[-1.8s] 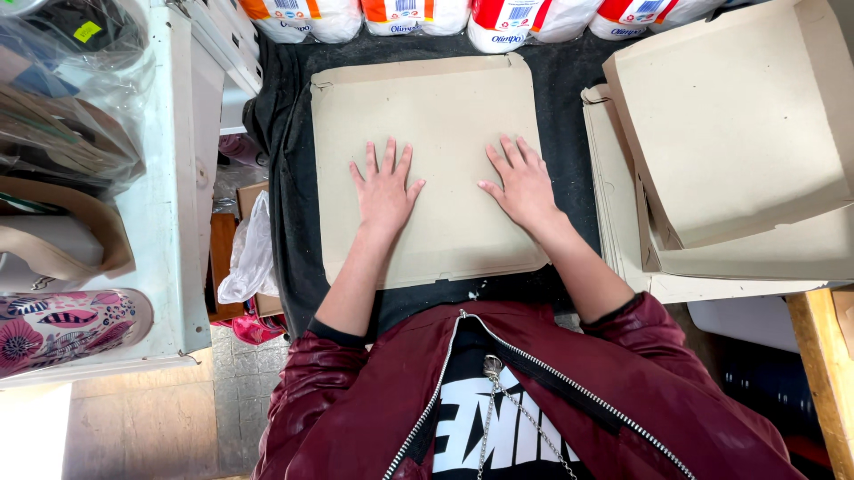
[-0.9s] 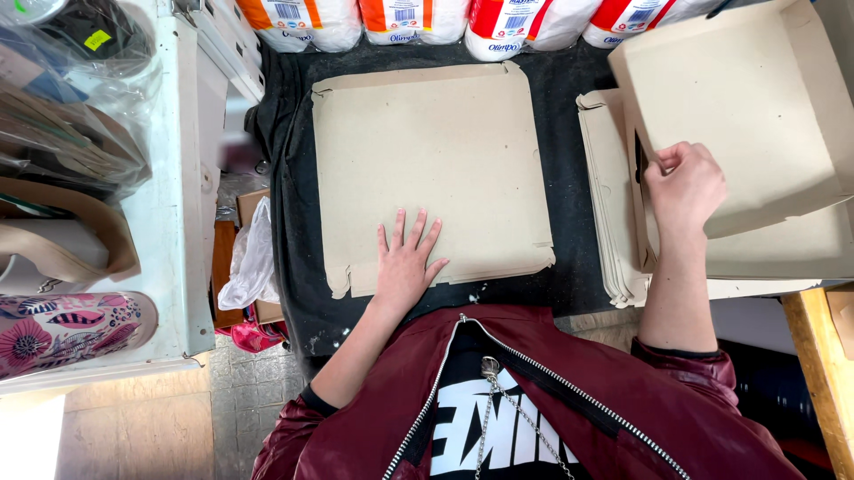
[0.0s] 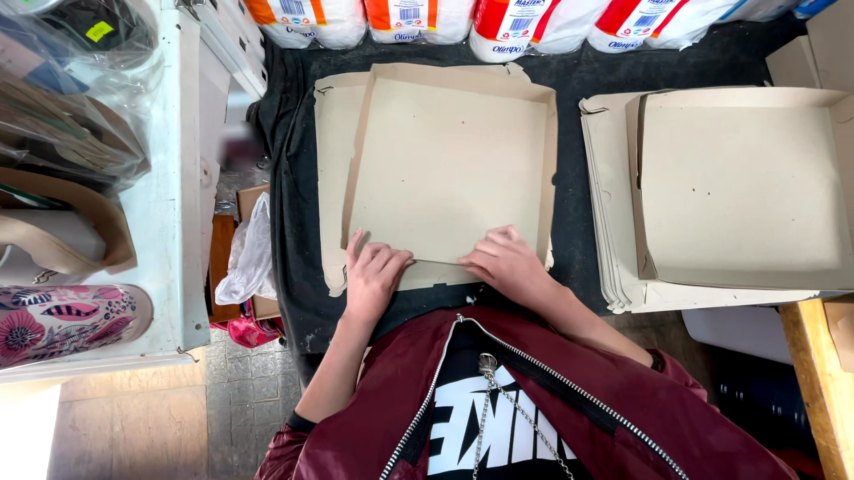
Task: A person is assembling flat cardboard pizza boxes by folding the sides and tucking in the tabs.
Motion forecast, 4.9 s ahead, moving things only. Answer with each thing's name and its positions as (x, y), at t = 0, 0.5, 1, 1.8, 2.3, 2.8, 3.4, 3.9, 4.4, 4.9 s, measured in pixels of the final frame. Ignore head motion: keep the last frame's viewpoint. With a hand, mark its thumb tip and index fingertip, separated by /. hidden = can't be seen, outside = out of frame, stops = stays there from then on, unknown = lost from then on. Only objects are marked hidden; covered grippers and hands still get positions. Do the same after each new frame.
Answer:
brown cardboard pizza box tray: (451, 167) (422, 149) (424, 145) (424, 146) (424, 146) (427, 146) (398, 165) (405, 154) (408, 151) (416, 152)
left hand: (414, 257)/(411, 251) (441, 238)/(437, 225) (482, 228)/(486, 225) (505, 233)/(501, 235) (504, 233)/(497, 239) (343, 191)/(348, 195) (430, 273)/(417, 269) (480, 237)/(483, 235) (484, 234)/(480, 238) (338, 187)/(341, 189)
right hand: (469, 263)/(472, 263) (490, 239)/(496, 237) (520, 232)/(522, 225) (515, 231)/(520, 230) (531, 231)/(532, 233) (536, 235)/(535, 227) (564, 210)/(565, 194) (501, 239)/(502, 234) (513, 237)/(514, 235) (524, 238)/(524, 234)

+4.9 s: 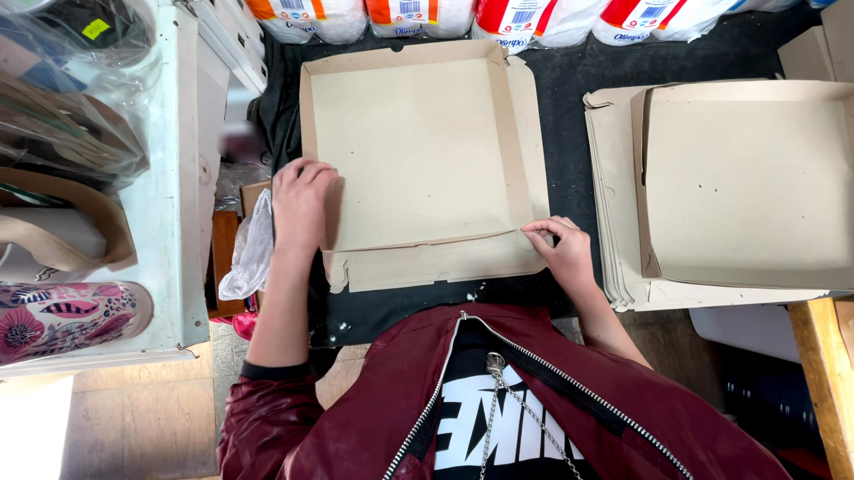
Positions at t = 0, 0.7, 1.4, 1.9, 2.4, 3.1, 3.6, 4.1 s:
brown cardboard pizza box tray: (416, 147) (432, 154) (430, 146) (431, 144) (434, 145) (439, 154) (437, 145) (445, 141)
left hand: (339, 182)/(343, 184) (449, 262)/(435, 258) (486, 237)/(475, 237) (510, 234)/(510, 233) (510, 230)/(510, 233) (356, 207)/(357, 203) (451, 250)/(440, 246) (478, 239)/(466, 236)
right hand: (527, 234)/(527, 230) (517, 248)/(515, 240) (520, 239)/(521, 236) (525, 233)/(530, 230) (541, 220)/(541, 231) (562, 221)/(562, 218) (529, 243)/(536, 242) (520, 241)/(527, 241)

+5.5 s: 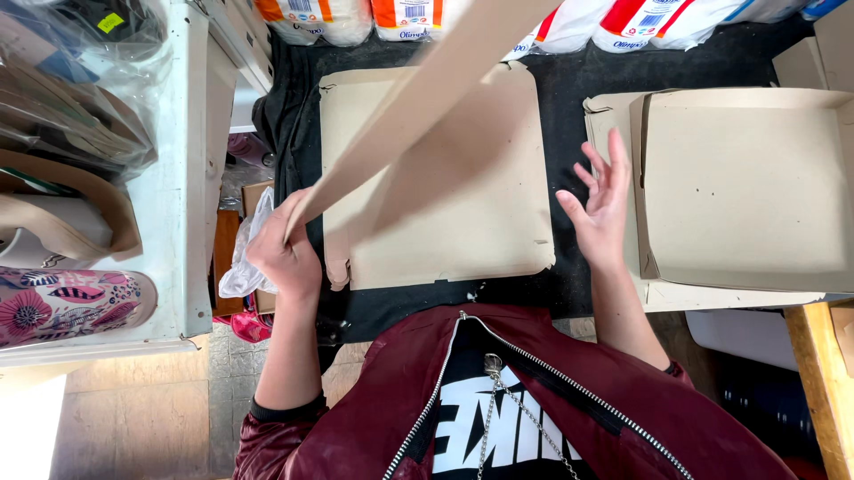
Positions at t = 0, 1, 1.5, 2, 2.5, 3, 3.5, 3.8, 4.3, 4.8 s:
brown cardboard pizza box tray: (420, 100) (435, 173) stops
brown cardboard pizza box tray: (753, 187) (753, 187) (753, 187) (753, 187) (753, 187) (753, 187) (753, 193) (751, 193) (748, 189) (785, 175)
left hand: (297, 206)/(310, 199) (344, 253)/(311, 220) (414, 224)/(407, 194) (430, 150)/(426, 120) (440, 196)/(437, 168) (448, 257)/(449, 226) (447, 260)/(448, 228) unknown
right hand: (555, 191)/(619, 136) (528, 234)/(558, 202) (498, 225)/(506, 192) (477, 143)/(481, 120) (480, 199)/(486, 168) (615, 209)/(627, 195) (644, 200)/(651, 211) (643, 197)/(648, 204) (641, 159)/(646, 177) (690, 157)/(700, 158)

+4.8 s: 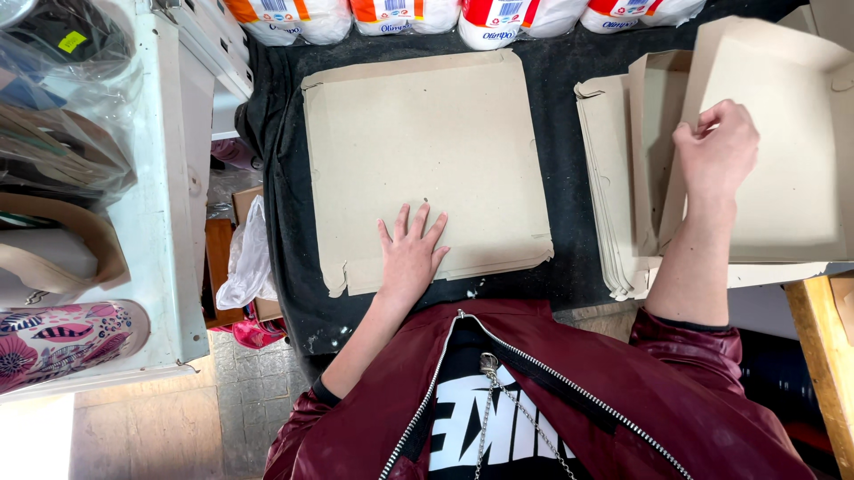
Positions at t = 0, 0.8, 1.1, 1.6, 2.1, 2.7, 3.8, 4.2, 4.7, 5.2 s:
brown cardboard pizza box tray: (785, 144) (504, 131) (465, 165) (431, 148) (419, 135) (421, 135) (429, 139) (407, 151) (402, 141) (401, 141)
left hand: (448, 248)/(444, 215) (440, 249)/(434, 226) (399, 263)/(379, 253) (384, 247)/(374, 248) (452, 232)/(447, 224) (470, 215)/(461, 215) (347, 214)/(348, 216) (439, 262)/(430, 263) (481, 227)/(485, 225) (488, 226)/(487, 222)
right hand: (687, 131)/(697, 131) (469, 231)/(472, 241) (446, 251)/(452, 258) (490, 248)/(488, 235) (493, 225)/(502, 216) (514, 215)/(518, 212) (540, 210)/(539, 201) (542, 217)/(541, 211) (507, 229)/(510, 227) (499, 227)/(505, 228)

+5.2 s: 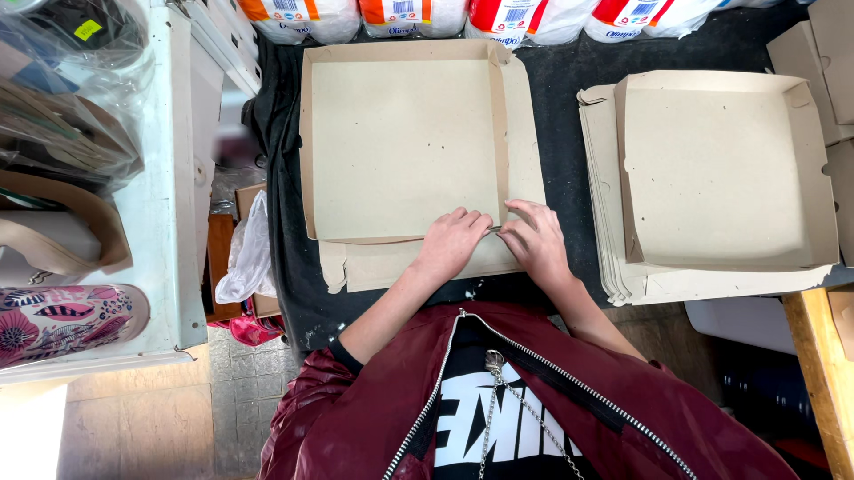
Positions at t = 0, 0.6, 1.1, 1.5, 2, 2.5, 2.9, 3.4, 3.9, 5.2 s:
brown cardboard pizza box tray: (404, 141) (406, 142) (411, 141) (425, 158) (439, 135) (440, 134) (445, 134) (448, 138) (455, 162) (436, 143)
left hand: (488, 229)/(486, 226) (488, 229)/(482, 228) (343, 177)/(347, 170) (377, 243)/(376, 239) (485, 234)/(479, 231) (503, 225)/(509, 223) (518, 224)/(514, 230) (368, 174)/(378, 170) (432, 265)/(422, 258) (481, 233)/(485, 228)
right hand: (499, 231)/(504, 231) (496, 230)/(499, 229) (514, 229)/(516, 226) (551, 206)/(551, 199) (511, 233)/(511, 229) (518, 226)/(524, 226) (530, 232)/(539, 233) (544, 232)/(543, 228) (533, 234)/(535, 228) (547, 242)/(544, 239)

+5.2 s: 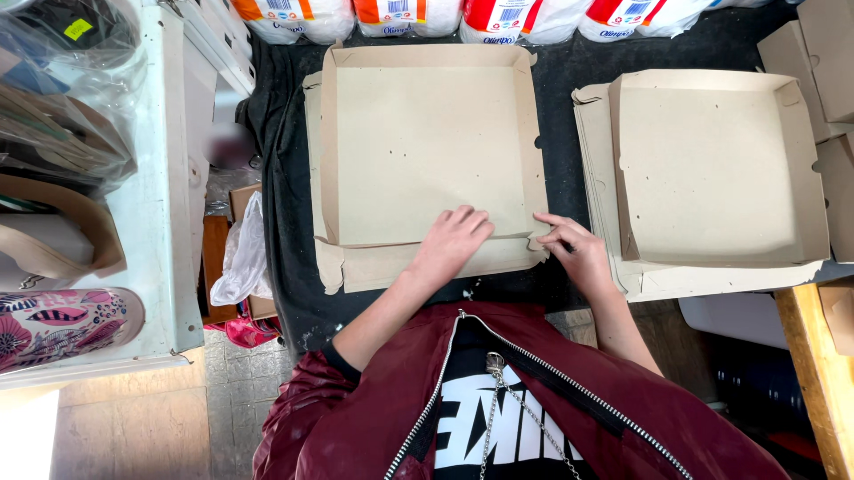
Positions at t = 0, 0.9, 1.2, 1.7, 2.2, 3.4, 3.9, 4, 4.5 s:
brown cardboard pizza box tray: (431, 145) (401, 83) (425, 165) stops
brown cardboard pizza box tray: (718, 168) (718, 168) (718, 168) (718, 168) (718, 168) (718, 168) (717, 170) (719, 170) (655, 165)
left hand: (477, 235)/(481, 230) (323, 198)/(325, 207) (345, 226)/(339, 239) (347, 241)/(319, 238) (405, 204)/(391, 169) (425, 250)/(422, 218) (424, 265)/(422, 230) (425, 266)/(423, 230) (431, 263)/(425, 225)
right hand: (543, 243)/(540, 241) (550, 155)/(581, 107) (530, 215)/(549, 179) (513, 209)/(544, 175) (477, 202)/(489, 170) (538, 231)/(552, 206) (705, 263)/(786, 275) (705, 272)/(780, 273) (683, 264)/(732, 240)

